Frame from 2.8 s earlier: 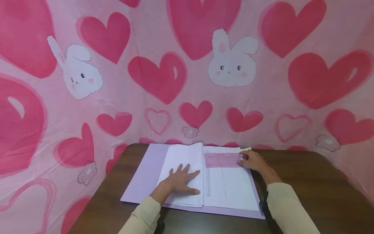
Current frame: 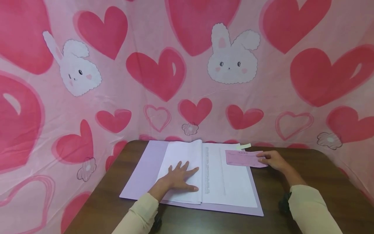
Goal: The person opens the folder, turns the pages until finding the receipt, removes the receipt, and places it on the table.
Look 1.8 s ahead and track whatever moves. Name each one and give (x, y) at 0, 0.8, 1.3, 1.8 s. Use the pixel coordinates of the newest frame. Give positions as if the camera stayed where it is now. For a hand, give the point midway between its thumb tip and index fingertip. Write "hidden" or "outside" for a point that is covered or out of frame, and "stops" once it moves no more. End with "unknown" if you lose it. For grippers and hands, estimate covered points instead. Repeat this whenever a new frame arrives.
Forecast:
pink paper receipt: (245, 159) (273, 163) (280, 164) (281, 165)
right hand: (260, 159) (292, 162) (300, 166) (301, 166)

